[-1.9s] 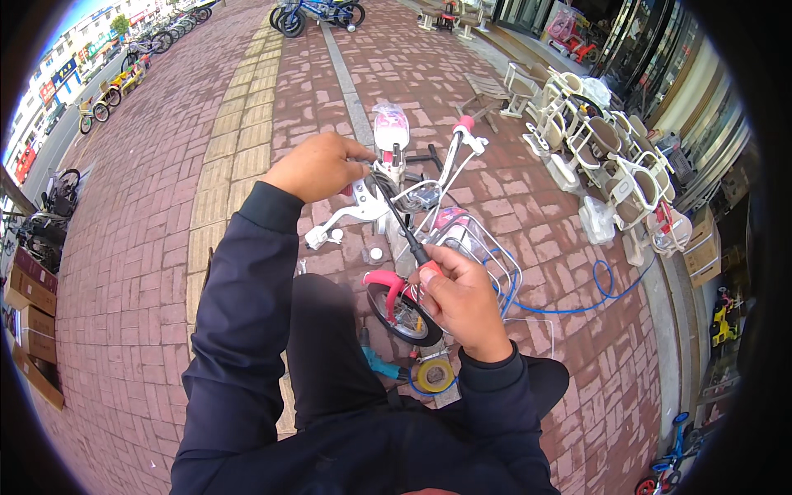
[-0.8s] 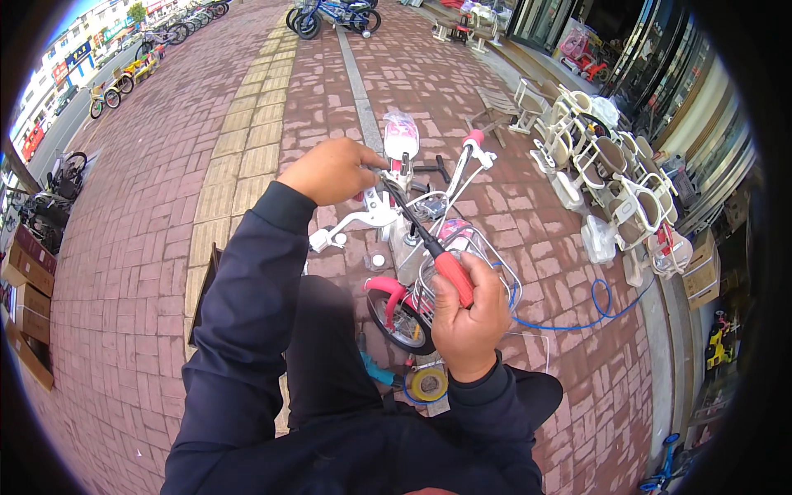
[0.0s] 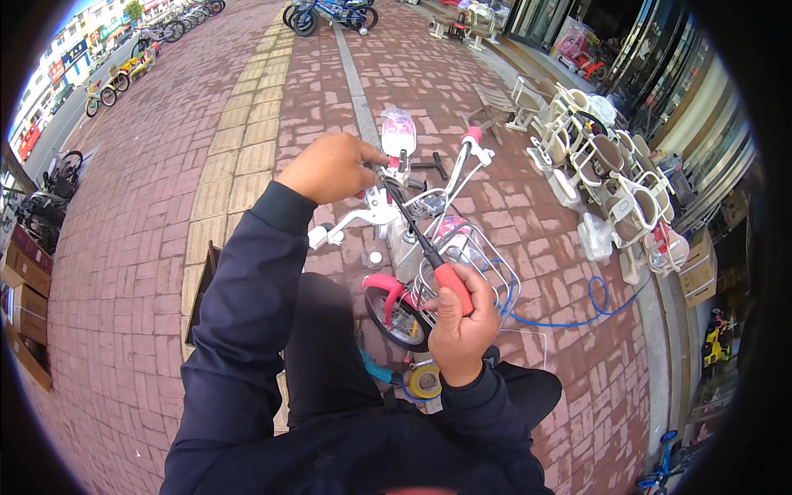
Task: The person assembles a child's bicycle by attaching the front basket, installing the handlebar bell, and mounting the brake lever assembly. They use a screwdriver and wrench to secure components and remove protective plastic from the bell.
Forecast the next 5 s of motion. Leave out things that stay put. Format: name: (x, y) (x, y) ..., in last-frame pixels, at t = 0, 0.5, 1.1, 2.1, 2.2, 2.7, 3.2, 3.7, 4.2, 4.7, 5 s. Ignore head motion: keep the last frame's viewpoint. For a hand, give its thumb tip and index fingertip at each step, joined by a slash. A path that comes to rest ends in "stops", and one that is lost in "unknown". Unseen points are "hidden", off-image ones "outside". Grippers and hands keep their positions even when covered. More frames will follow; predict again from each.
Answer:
red-handled screwdriver: (432, 254) (424, 264) (423, 263) (428, 259) (425, 262) (422, 264) (413, 271) (431, 262) (430, 265) (428, 265) (422, 267)
right hand: (436, 291)/(450, 270) (450, 289)/(443, 271) (442, 295)/(436, 278) (450, 286)/(445, 271) (447, 289)/(446, 271) (438, 289)/(439, 272) (413, 301)/(428, 282) (463, 287)/(447, 276) (452, 290)/(449, 275) (429, 302)/(448, 283) (431, 298)/(448, 280)

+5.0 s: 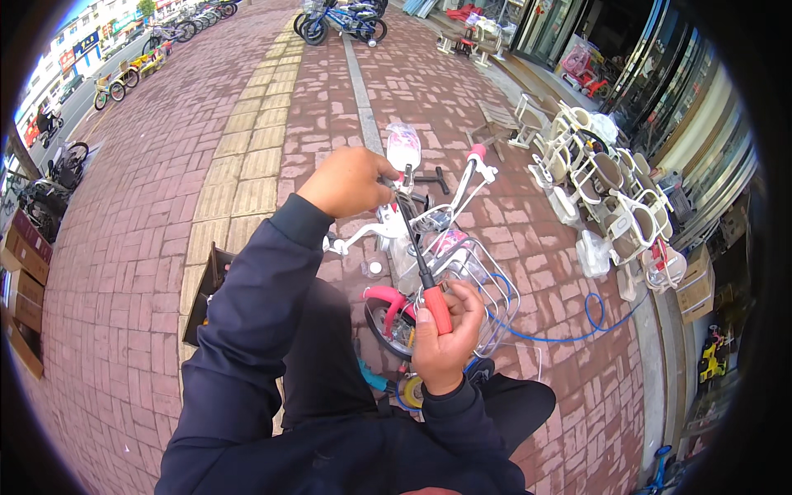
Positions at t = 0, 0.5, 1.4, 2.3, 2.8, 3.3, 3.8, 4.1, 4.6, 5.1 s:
red-handled screwdriver: (424, 275) (431, 266) (433, 262) stops
right hand: (432, 305)/(448, 287) (433, 302)/(458, 281) (442, 293)/(467, 271) (436, 294)/(466, 272) (438, 292)/(466, 271) (442, 288)/(470, 267) (438, 289)/(471, 269) stops

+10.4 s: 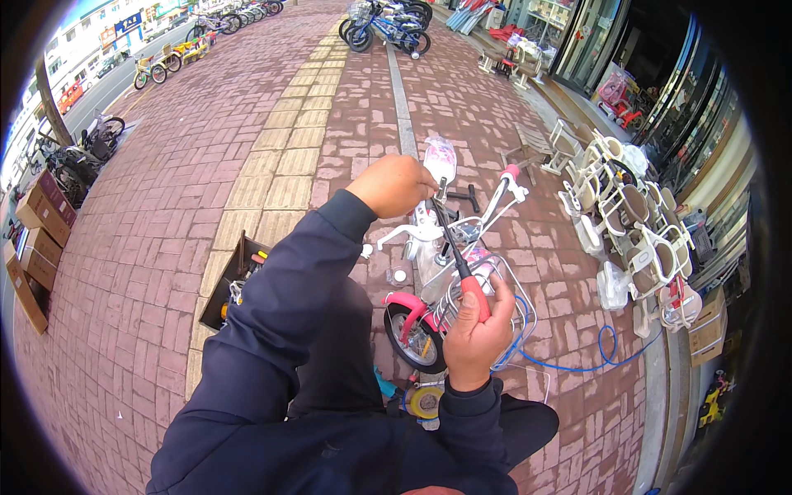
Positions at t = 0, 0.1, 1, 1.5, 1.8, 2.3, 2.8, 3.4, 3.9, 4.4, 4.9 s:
right hand: (464, 297)/(494, 275) (464, 298)/(493, 276) (469, 296)/(486, 277) (463, 297)/(481, 278) (456, 302)/(478, 274) (466, 299)/(483, 273) (457, 297)/(480, 269) (464, 291)/(478, 260) (472, 285)/(476, 261) (456, 294)/(472, 259) (452, 302)/(462, 264)

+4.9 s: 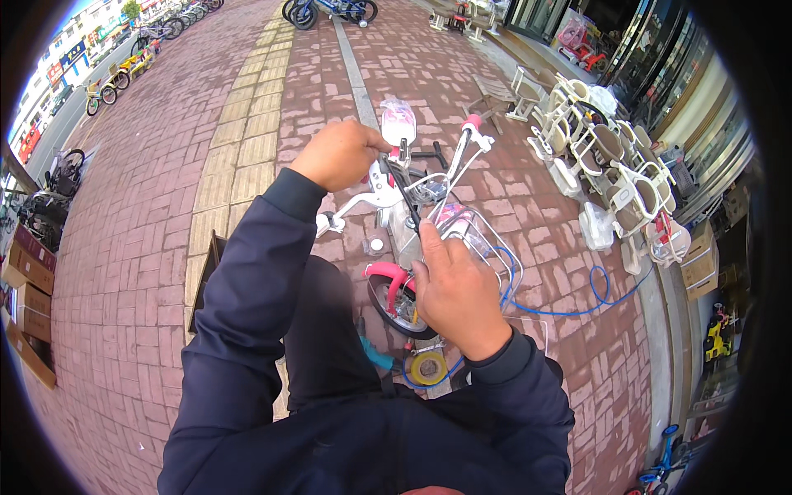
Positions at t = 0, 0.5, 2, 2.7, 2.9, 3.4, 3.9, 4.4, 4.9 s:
red-handled screwdriver: (415, 217) (474, 243) (502, 271) (529, 301) (513, 309) (596, 303) (629, 351) (615, 285) (631, 324)
white and pink child's bicycle: (402, 226) (398, 223) (420, 232) (425, 238) (414, 232) (465, 236) (507, 273) (512, 280) (504, 296)
left hand: (368, 155)/(386, 153) (377, 146)/(371, 127) (390, 178)/(400, 139) (329, 169)/(343, 165) (302, 153)/(322, 153) (370, 140)/(400, 154) (433, 204)/(428, 208) (497, 211)/(493, 212) (501, 238)/(491, 249)
right hand: (424, 266)/(427, 225) (472, 264)/(476, 246) (496, 284)/(506, 273) (532, 300)/(524, 300) (510, 309)/(499, 307) (591, 303)/(586, 301) (627, 349)/(622, 349) (615, 305)/(606, 305) (630, 341)/(622, 344)

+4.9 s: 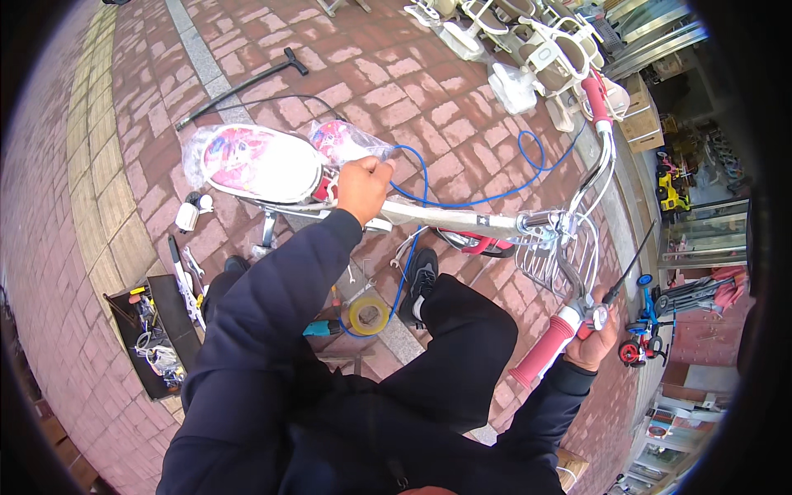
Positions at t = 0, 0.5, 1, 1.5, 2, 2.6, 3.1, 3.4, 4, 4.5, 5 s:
red-handled screwdriver: (611, 293) (633, 416) (346, 276) (337, 324) stops
white and pink child's bicycle: (421, 217) (400, 233) stops
white pedals in plastic wrap: (187, 217) (187, 217) (187, 217) (185, 217) (192, 219) (108, 271) (260, 292) (251, 289) (299, 244) (323, 221) (342, 232)
steel open-end wrench: (361, 291) (361, 291) (361, 291) hidden hidden hidden hidden (372, 286) (317, 298) (356, 277) (376, 280)
left hand: (388, 165)/(379, 182) (373, 191)/(365, 187) outside (184, 232)/(170, 222) (202, 229)/(194, 223) (99, 288)/(102, 259) (254, 305)/(255, 278) (244, 313)/(250, 264) (234, 225)/(295, 215) (282, 196)/(328, 197) (308, 197)/(346, 202)
right hand: (609, 304)/(596, 301) (623, 397)/(620, 384) (324, 301)/(332, 301) (345, 328)/(352, 326) (372, 332)/(374, 332) (357, 303)/(363, 299) (384, 260)/(392, 255) (369, 308)/(374, 308) (352, 339)/(360, 322) (378, 294)/(385, 293) (384, 296)/(395, 297)

